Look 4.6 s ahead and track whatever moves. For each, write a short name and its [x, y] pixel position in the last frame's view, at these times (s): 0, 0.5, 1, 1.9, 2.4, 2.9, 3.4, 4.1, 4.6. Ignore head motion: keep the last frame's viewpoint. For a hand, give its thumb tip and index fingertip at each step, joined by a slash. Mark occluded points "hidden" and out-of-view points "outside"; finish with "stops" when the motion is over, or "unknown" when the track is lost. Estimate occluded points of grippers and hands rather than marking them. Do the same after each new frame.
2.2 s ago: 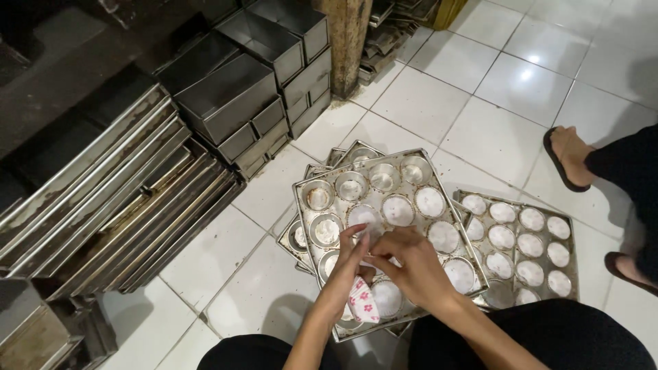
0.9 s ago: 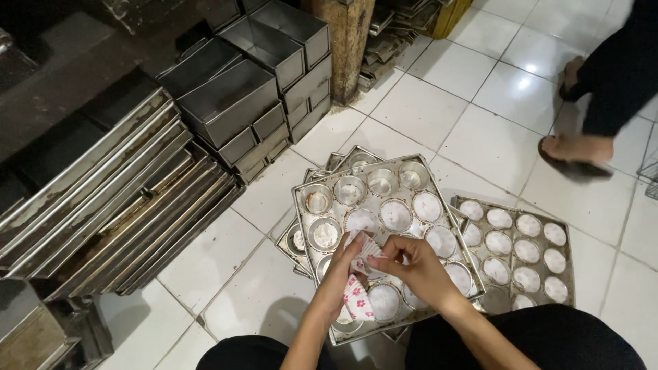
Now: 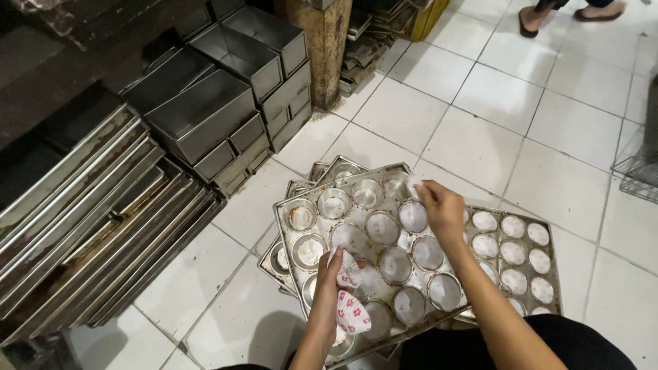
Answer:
stack of floral paper cupcake liners: [351, 302] [351, 304] [353, 302] [347, 309] [350, 328] [355, 319] [349, 304] [341, 302] [344, 317]
floral paper cupcake liner: [414, 187] [398, 183] stops
floral paper cupcake liner: hidden hidden hidden hidden hidden [353, 259] [366, 268] [366, 199] [366, 199]
left hand: [336, 254]/[340, 247] [336, 255]/[340, 251] [327, 258]/[344, 250] [319, 257]/[335, 239] [356, 265]/[365, 259] [357, 263]/[359, 247] [335, 253]/[320, 254] [314, 253]/[335, 253] [340, 261]/[338, 249]
right hand: [417, 188]/[418, 184] [393, 201]/[394, 194] [372, 221]/[348, 209] [352, 240]/[340, 224] [360, 291]/[358, 260] [360, 287]/[365, 283] [368, 265]/[373, 268] [353, 217]/[350, 218] [351, 288]/[352, 286]

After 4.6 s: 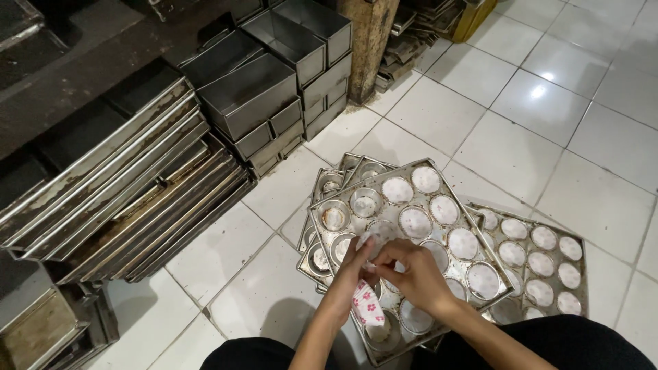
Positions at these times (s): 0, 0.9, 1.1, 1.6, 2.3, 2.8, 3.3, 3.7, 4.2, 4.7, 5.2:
stack of floral paper cupcake liners: [367, 299] [372, 303] [371, 301] [368, 297] [346, 280] [352, 280] [361, 309] [361, 307] [366, 284] [368, 278] [358, 254]
floral paper cupcake liner: [372, 245] [369, 246] [367, 243] [371, 248] [373, 193] [366, 204] stops
floral paper cupcake liner: hidden hidden hidden hidden hidden hidden hidden hidden [369, 235] [372, 235] [396, 222]
left hand: [370, 244]/[365, 235] [375, 244]/[380, 238] [374, 241]/[351, 237] [369, 239]/[367, 235] [314, 235]/[324, 234] [325, 236]/[332, 229] [364, 246]/[371, 236] [363, 250]/[378, 241] [373, 248]/[365, 229] [367, 245]/[364, 237] [340, 257]/[347, 231]
right hand: [376, 272]/[377, 270] [373, 271]/[378, 267] [371, 269]/[366, 261] [368, 270]/[382, 272] [376, 214]/[369, 203] [359, 220]/[361, 219] [367, 276]/[366, 265] [366, 280]/[365, 265] [376, 259]/[383, 261] [377, 250]/[368, 253] [390, 240]/[388, 237]

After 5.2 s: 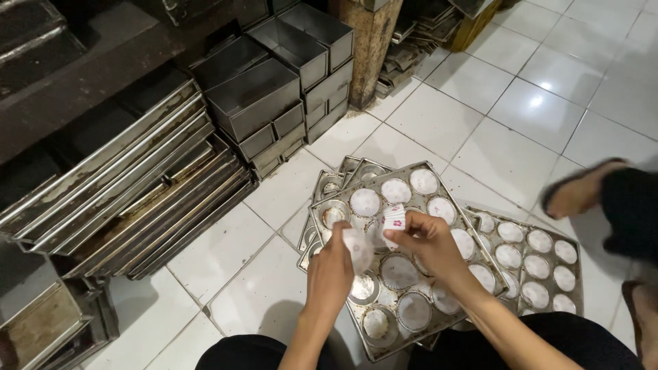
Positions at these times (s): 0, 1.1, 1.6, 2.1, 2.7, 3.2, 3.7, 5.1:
stack of floral paper cupcake liners: [357, 250] [357, 251] [366, 245] [373, 250] [373, 255] [369, 259] [372, 268] [372, 279]
floral paper cupcake liner: [394, 219] hidden [378, 231] [383, 234] [383, 234] [378, 242] [379, 246] [378, 252]
left hand: [339, 253]/[346, 228] [368, 248]/[364, 250] [369, 254]/[359, 241] [375, 259]/[367, 243] [378, 259]/[370, 251] [379, 258]/[369, 259] [380, 261]/[367, 253] [379, 254]/[375, 281]
right hand: [388, 236]/[385, 233] [373, 258]/[362, 244] [376, 248]/[378, 244] [382, 253]/[386, 252] [384, 258]/[387, 252] [386, 265]/[382, 260] [385, 251]/[385, 260] [380, 274]/[385, 264]

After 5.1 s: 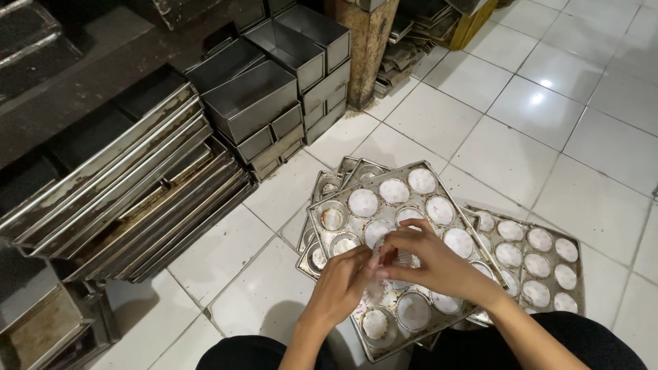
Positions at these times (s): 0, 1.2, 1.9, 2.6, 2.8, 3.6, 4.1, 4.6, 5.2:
stack of floral paper cupcake liners: [372, 282] [375, 284] [371, 262] [298, 234] [289, 244] [317, 259] [305, 242] [335, 266] [359, 294]
floral paper cupcake liner: [377, 254] [380, 258] [377, 256] [359, 220] [335, 209] [325, 217] stops
floral paper cupcake liner: hidden hidden hidden hidden hidden [348, 229] [349, 243] [343, 246] [334, 251]
left hand: [378, 257]/[375, 283] [376, 269]/[375, 277] [363, 262]/[364, 272] [282, 244]/[280, 256] [272, 253]/[273, 263] [311, 250]/[312, 265] [294, 248]/[301, 247] [328, 236]/[317, 218] [365, 255]/[362, 233]
right hand: [380, 276]/[385, 266] [389, 276]/[386, 268] [384, 257]/[377, 251] [360, 228]/[361, 221] [348, 228]/[338, 220] [347, 245]/[348, 249] [346, 265]/[343, 251] [364, 263]/[367, 258] [364, 286]/[360, 277]

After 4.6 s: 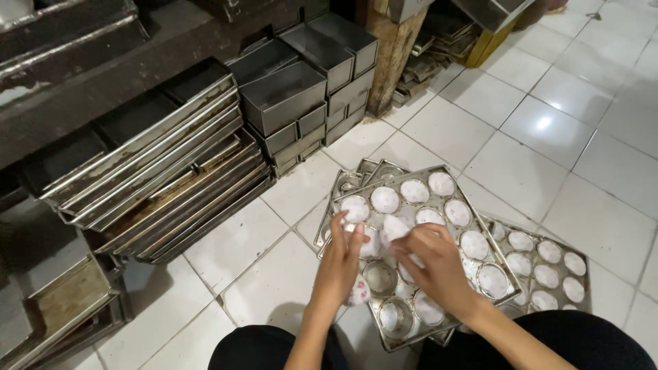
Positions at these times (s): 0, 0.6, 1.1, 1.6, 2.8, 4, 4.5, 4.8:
stack of floral paper cupcake liners: [362, 257] [384, 284] [385, 288] [382, 268] [357, 265] [379, 288] [384, 279] [361, 259]
floral paper cupcake liner: hidden hidden hidden [385, 245] [376, 275] stops
floral paper cupcake liner: hidden hidden hidden hidden hidden [394, 257] [412, 258] [417, 306]
left hand: [359, 227]/[345, 211] [395, 247]/[386, 230] [397, 256]/[397, 243] [390, 251]/[388, 221] [348, 224]/[357, 221] [405, 262]/[397, 231] [398, 258]/[394, 229] [364, 228]/[351, 212]
right hand: [390, 256]/[394, 251] [392, 276]/[387, 268] [390, 283]/[384, 270] [402, 263]/[407, 266] [393, 285]/[382, 270] [397, 282]/[399, 281] [418, 260]/[408, 261] [405, 309]/[409, 304]

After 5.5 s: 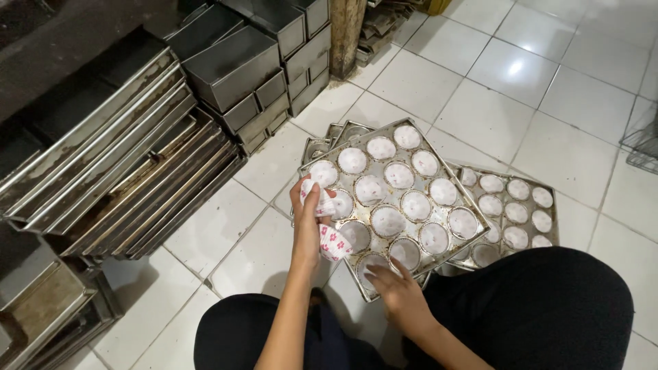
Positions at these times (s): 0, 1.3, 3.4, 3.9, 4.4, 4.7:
stack of floral paper cupcake liners: [325, 221] [330, 216] hidden hidden [298, 212] [400, 241]
sixteen-cup metal muffin tray: [393, 205] [393, 205] [537, 212] [492, 221] [491, 211] [568, 213]
floral paper cupcake liner: [407, 137] [407, 137] [583, 158] [543, 189] [541, 179] [628, 180]
floral paper cupcake liner: [380, 148] [380, 148] [548, 157] [512, 183] [512, 174] [594, 171]
floral paper cupcake liner: [352, 160] [352, 160] [515, 158] [484, 176] [484, 167] [560, 163]
floral paper cupcake liner: [323, 173] [323, 173] [483, 158] [458, 170] [458, 162] [529, 156]
floral paper cupcake liner: [340, 203] [340, 203] [488, 185] [452, 192] [452, 185] [520, 179]
floral paper cupcake liner: [354, 236] [354, 236] [487, 216] [444, 217] [447, 209] hidden
floral paper cupcake liner: [374, 269] [374, 271] [486, 254] [434, 246] [436, 239] [507, 233]
right hand: [383, 293]/[367, 276] [400, 238]/[388, 233] [551, 266]/[544, 273] [484, 269]/[477, 265] [501, 264]/[490, 280] [500, 238]/[487, 215]

